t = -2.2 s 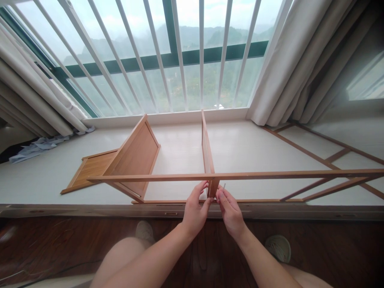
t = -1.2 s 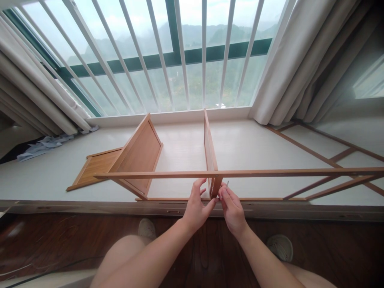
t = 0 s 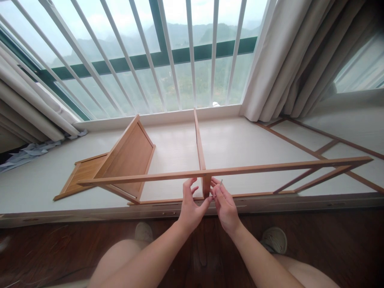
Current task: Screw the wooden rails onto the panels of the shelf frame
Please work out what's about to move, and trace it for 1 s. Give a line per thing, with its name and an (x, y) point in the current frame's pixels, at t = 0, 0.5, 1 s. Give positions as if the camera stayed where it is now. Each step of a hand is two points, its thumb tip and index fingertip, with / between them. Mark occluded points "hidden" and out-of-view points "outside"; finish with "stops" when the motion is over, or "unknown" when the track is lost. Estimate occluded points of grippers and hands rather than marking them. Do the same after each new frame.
metal hex key: (221, 183) (221, 182) (205, 201)
left hand: (209, 198)/(196, 179) (206, 196)/(197, 185) (204, 210)/(204, 215)
right hand: (217, 187)/(209, 181) (218, 188)/(215, 198) (205, 210)/(210, 223)

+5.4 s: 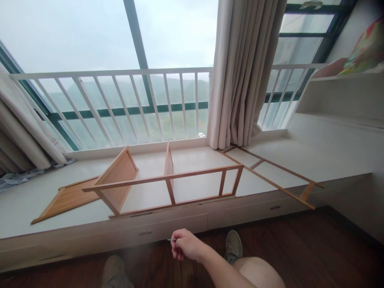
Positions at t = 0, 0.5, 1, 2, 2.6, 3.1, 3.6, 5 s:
wooden shelf panel: (65, 198) (65, 198) (65, 198) (65, 198) (65, 198) (65, 198) (65, 198) (57, 213)
metal hex key: (171, 240) (170, 240) (169, 244) (166, 255) (163, 236) (147, 234) (132, 232) hidden
right hand: (179, 249)/(174, 247) (179, 247)/(174, 248) (178, 250)/(175, 253) (174, 256)/(173, 262) (163, 242)/(163, 240) (130, 251)/(137, 265) (132, 233)/(137, 243) unknown

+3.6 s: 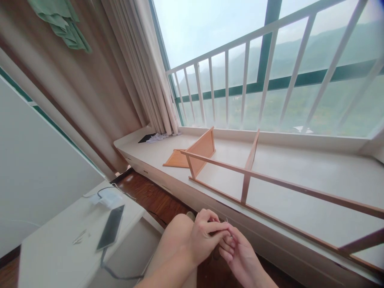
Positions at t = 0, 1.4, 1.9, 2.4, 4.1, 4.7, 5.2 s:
wooden shelf panel: (176, 159) (173, 164) (167, 165) (144, 124) outside outside outside
metal hex key: (227, 222) hidden hidden (231, 229) (383, 264) hidden hidden
left hand: (227, 235)/(231, 230) (164, 169)/(158, 173) (154, 173)/(152, 173) (136, 143)/(134, 139) (382, 184)/(350, 188) (368, 232)/(342, 224) unknown

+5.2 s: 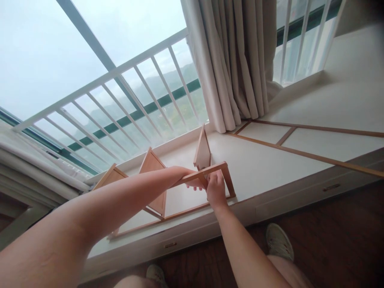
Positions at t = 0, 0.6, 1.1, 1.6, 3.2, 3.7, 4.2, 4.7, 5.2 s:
wooden shelf panel: (203, 154) (204, 154) (210, 156) (211, 154) (190, 153) (187, 155) (189, 153) stops
small metal screw: hidden hidden hidden hidden hidden (215, 179) (206, 176) hidden hidden
right hand: (213, 173)/(210, 177) (213, 172)/(209, 172) (213, 173)/(208, 172) (215, 174)/(212, 178) (214, 175)/(212, 181) (211, 182)/(213, 188) (200, 179)/(208, 183) (201, 176)/(208, 184) (200, 172)/(206, 184)

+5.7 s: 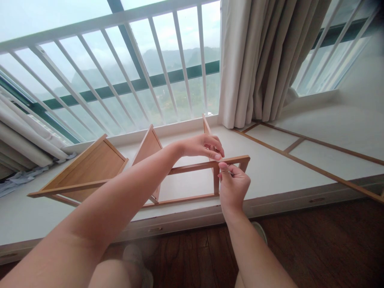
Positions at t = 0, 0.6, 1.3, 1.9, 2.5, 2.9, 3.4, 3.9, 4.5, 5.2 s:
metal hex key: (230, 173) (231, 179) (226, 177) (227, 174) (227, 174) (231, 176) (230, 175) (229, 173) (228, 173) (222, 173)
right hand: (220, 163)/(220, 176) (232, 179)/(234, 180) (232, 192)/(230, 190) (230, 185)/(226, 184) (224, 178)/(223, 174) (230, 174)/(224, 168) (232, 181)/(233, 178) (229, 176)/(228, 173) (227, 174)/(225, 175) (228, 180)/(227, 171)

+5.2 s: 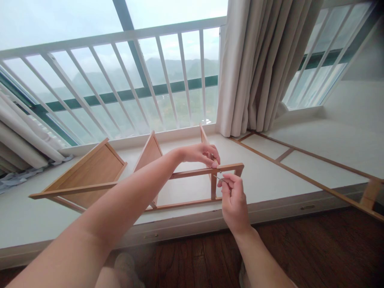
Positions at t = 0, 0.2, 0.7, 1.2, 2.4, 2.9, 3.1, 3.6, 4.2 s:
right hand: (224, 185)/(224, 177) (226, 184)/(226, 180) (228, 192)/(232, 195) (225, 190)/(230, 192) (223, 187)/(227, 198) (226, 182)/(219, 198) (228, 184)/(219, 192) (220, 189)/(217, 191) (220, 189)/(217, 195)

